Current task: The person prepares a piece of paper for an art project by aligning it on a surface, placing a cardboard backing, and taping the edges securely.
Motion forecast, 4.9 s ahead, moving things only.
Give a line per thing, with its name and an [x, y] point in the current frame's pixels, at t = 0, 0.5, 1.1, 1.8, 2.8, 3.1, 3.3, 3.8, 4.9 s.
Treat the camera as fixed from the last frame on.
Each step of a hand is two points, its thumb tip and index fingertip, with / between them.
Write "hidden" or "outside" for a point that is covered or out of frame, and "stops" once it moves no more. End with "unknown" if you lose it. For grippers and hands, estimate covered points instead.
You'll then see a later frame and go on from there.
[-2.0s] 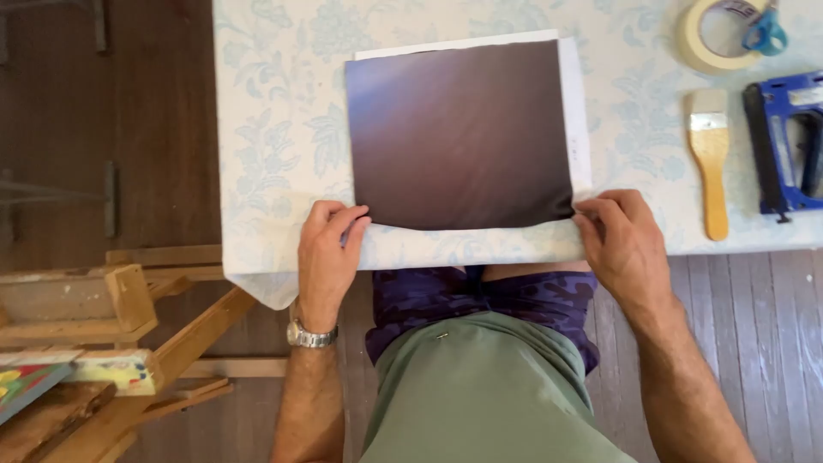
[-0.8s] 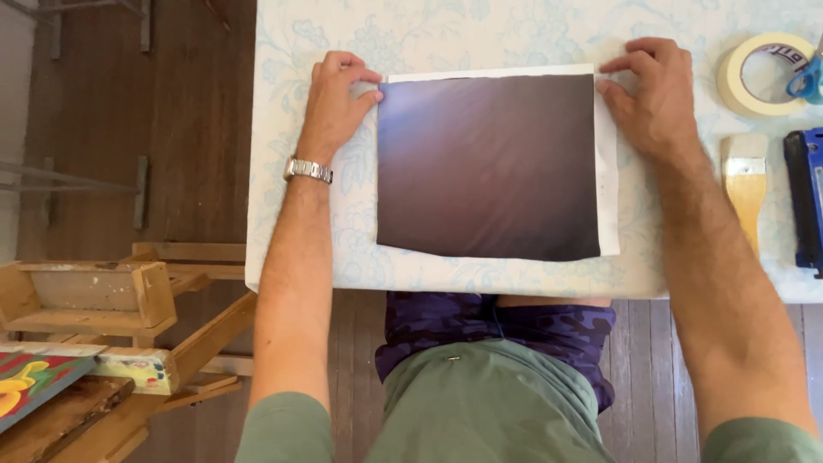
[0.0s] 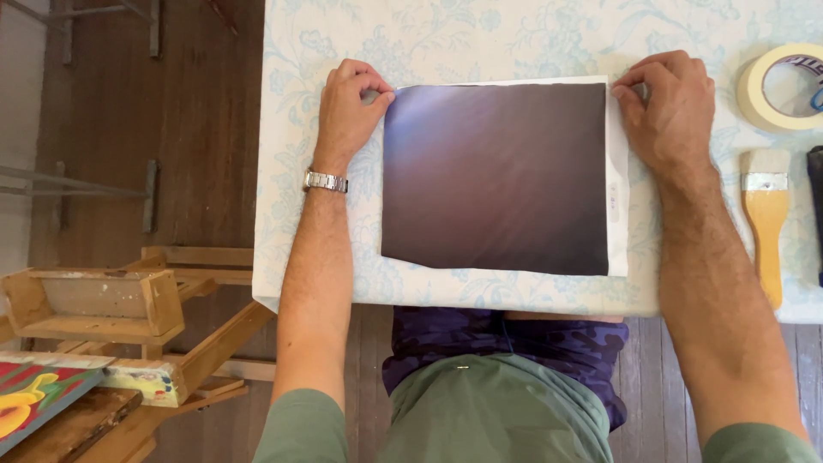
dark glossy print with white margin: [499, 177] [502, 173] [504, 169] [502, 166] [505, 166] stops
left hand: [390, 94]/[392, 99] [392, 90]/[392, 95] [394, 85]/[393, 87] [372, 82]/[397, 79] [398, 87]/[400, 80] [394, 85]/[399, 80] [393, 106]/[388, 86] [414, 246]/[403, 216] [415, 246]/[407, 219]
right hand: [622, 89]/[625, 84] [624, 80]/[625, 83] [623, 71]/[628, 69] [621, 76]/[619, 64] [631, 71]/[632, 57] [633, 68]/[635, 57] [634, 93]/[658, 58] [613, 256]/[640, 207] [604, 251]/[618, 209]

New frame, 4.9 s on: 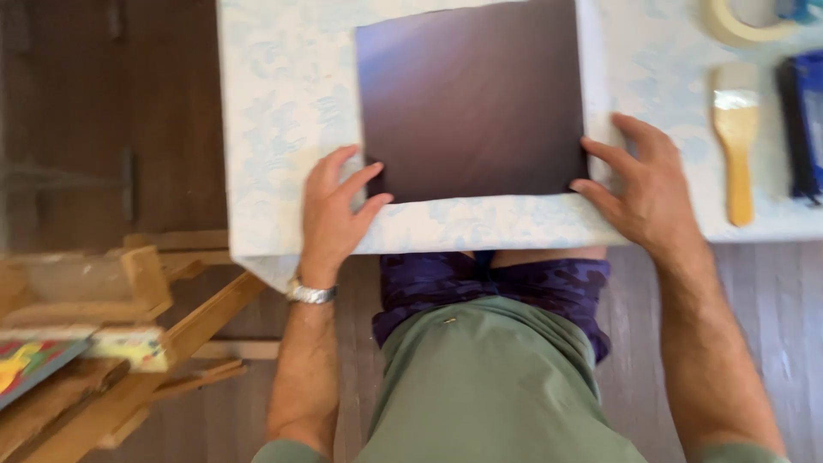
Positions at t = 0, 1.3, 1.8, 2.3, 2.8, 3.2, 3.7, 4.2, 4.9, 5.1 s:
left hand: [389, 194]/[379, 167] [356, 137]/[360, 141] [357, 112]/[341, 98] [356, 117]/[343, 103] [472, 195]/[473, 192] [475, 202]/[470, 192] [376, 156]/[368, 137] [374, 155]/[371, 138] [376, 157]/[369, 134] [366, 149]/[365, 134]
right hand: [575, 184]/[587, 140] [585, 119]/[624, 90] [592, 91]/[615, 72] [594, 95]/[621, 76] [550, 12]/outside [483, 12]/[500, 13] [620, 73]/[632, 78] [579, 78]/[566, 96] [594, 64]/[592, 76] [596, 62]/[594, 73]

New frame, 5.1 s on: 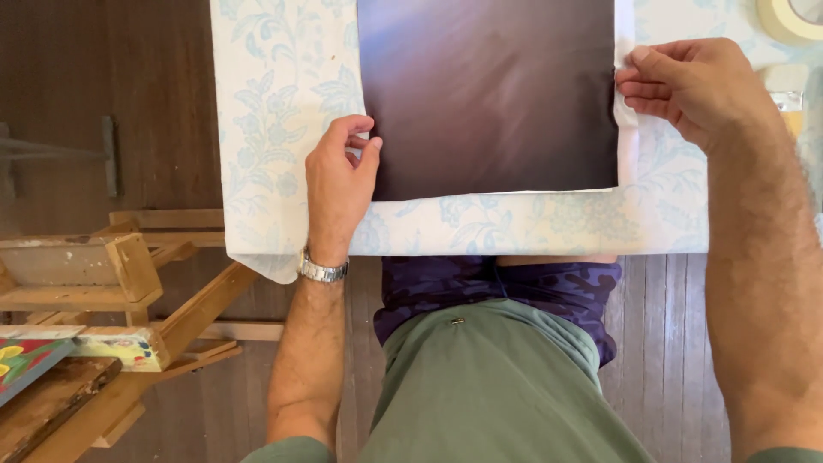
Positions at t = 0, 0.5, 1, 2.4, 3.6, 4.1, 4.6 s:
dark glossy print with white margin: [495, 87] [494, 89] [499, 97] [643, 93] stops
left hand: [373, 143]/[373, 126] [371, 124]/[364, 105] [363, 99]/[359, 84] [349, 73]/[349, 55] [386, 166]/[389, 135] [384, 162]/[389, 128] [384, 166]/[388, 136]
right hand: [634, 54]/[629, 65] [635, 39]/[631, 55] [624, 45]/[629, 65] [660, 147]/[668, 122] [614, 190]/[630, 143] stops

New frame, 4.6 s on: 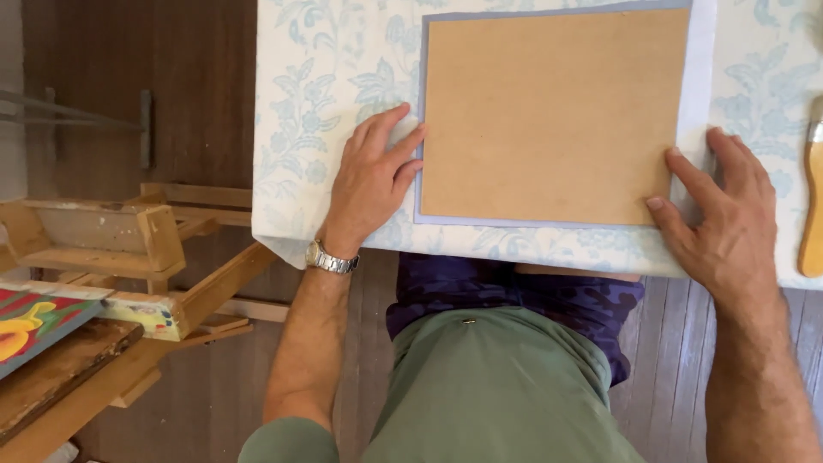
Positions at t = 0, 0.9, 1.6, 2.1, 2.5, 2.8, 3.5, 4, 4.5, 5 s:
brown cardboard backing board: [550, 118] [553, 116] [553, 116] [553, 116] [553, 116] [553, 116] [544, 123] [546, 123] [570, 121] [572, 126]
left hand: [417, 159]/[424, 130] [412, 139]/[410, 117] [447, 45]/[454, 54] [523, 15]/[526, 12] [511, 26]/[511, 25] [401, 152]/[404, 123] [418, 181]/[418, 148] [419, 178]/[420, 148] [424, 181]/[424, 148] [419, 176]/[421, 144]
right hand: [655, 198]/[676, 153] [671, 196]/[699, 149] [634, 177]/[627, 190] [563, 228]/[568, 244] [679, 209]/[689, 196] [671, 213]/[699, 168] [657, 190]/[673, 151] [655, 191]/[671, 147] [665, 179]/[680, 147] outside

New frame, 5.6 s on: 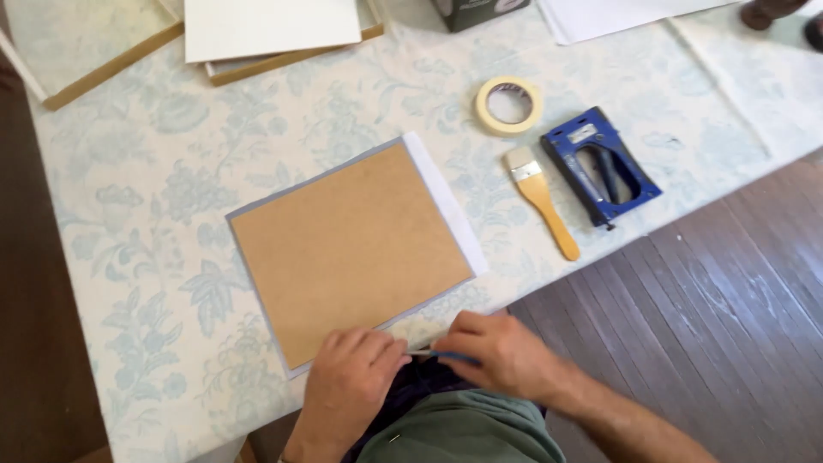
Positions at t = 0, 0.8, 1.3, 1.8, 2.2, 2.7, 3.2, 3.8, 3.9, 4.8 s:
dark glossy print with white margin: [446, 203] [446, 203] [446, 203] [446, 203] [446, 203] [446, 203] [446, 203] [446, 203] [446, 203] [435, 182]
small blue-handled scissors: [440, 355] [430, 383] [458, 380] [508, 317] [499, 304] [509, 304] [499, 299] [495, 303] [496, 305] [491, 300]
left hand: [408, 352]/[401, 350] [387, 360]/[400, 366] [404, 351]/[398, 340] [236, 354]/[218, 340] [237, 352]/[218, 339] [237, 349]/[224, 338] [239, 350]/[226, 339] [417, 270]/[440, 264] [472, 252]/[489, 252] [483, 262]/[489, 262]
right hand: [443, 360]/[434, 348] [457, 386]/[434, 368] [468, 395]/[449, 377] [518, 334]/[507, 334] [510, 320]/[500, 320] [523, 315]/[506, 323] [508, 315]/[499, 317] [511, 317]/[502, 317] [507, 319]/[508, 315] [503, 317]/[507, 317]

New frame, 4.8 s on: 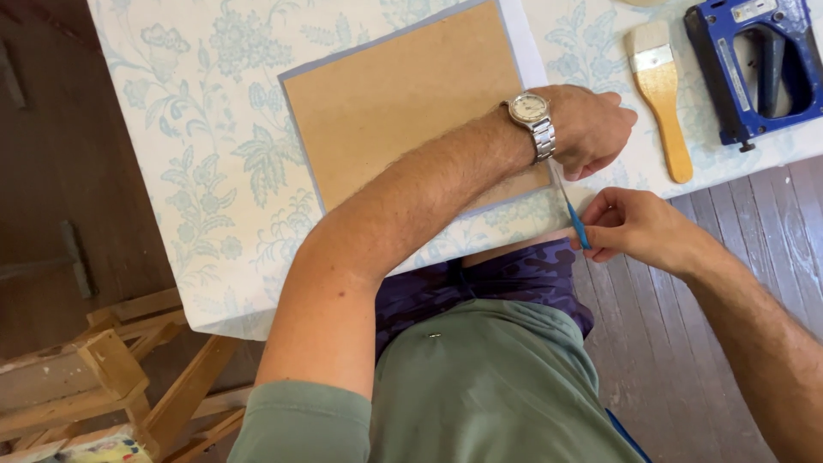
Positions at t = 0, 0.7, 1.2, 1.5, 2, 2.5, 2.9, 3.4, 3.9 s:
small blue-handled scissors: [574, 216] [569, 212] [570, 209] [568, 207] [566, 201] [564, 196] [565, 195] [565, 187] [566, 183]
left hand: [564, 171]/[572, 172] [569, 176]/[570, 171] [569, 177]/[575, 170] [568, 177]/[583, 170] [571, 177]/[588, 166] [575, 177]/[584, 167] [573, 174]/[582, 170] [577, 175]/[580, 170] [585, 169]/[593, 172]
right hand: [578, 237]/[582, 238] [572, 236]/[584, 235] [567, 234]/[581, 227] [564, 232]/[579, 225] [560, 228]/[591, 223] [562, 214]/[591, 217] [565, 211]/[594, 218] [556, 208]/[582, 202] [556, 207]/[567, 183]

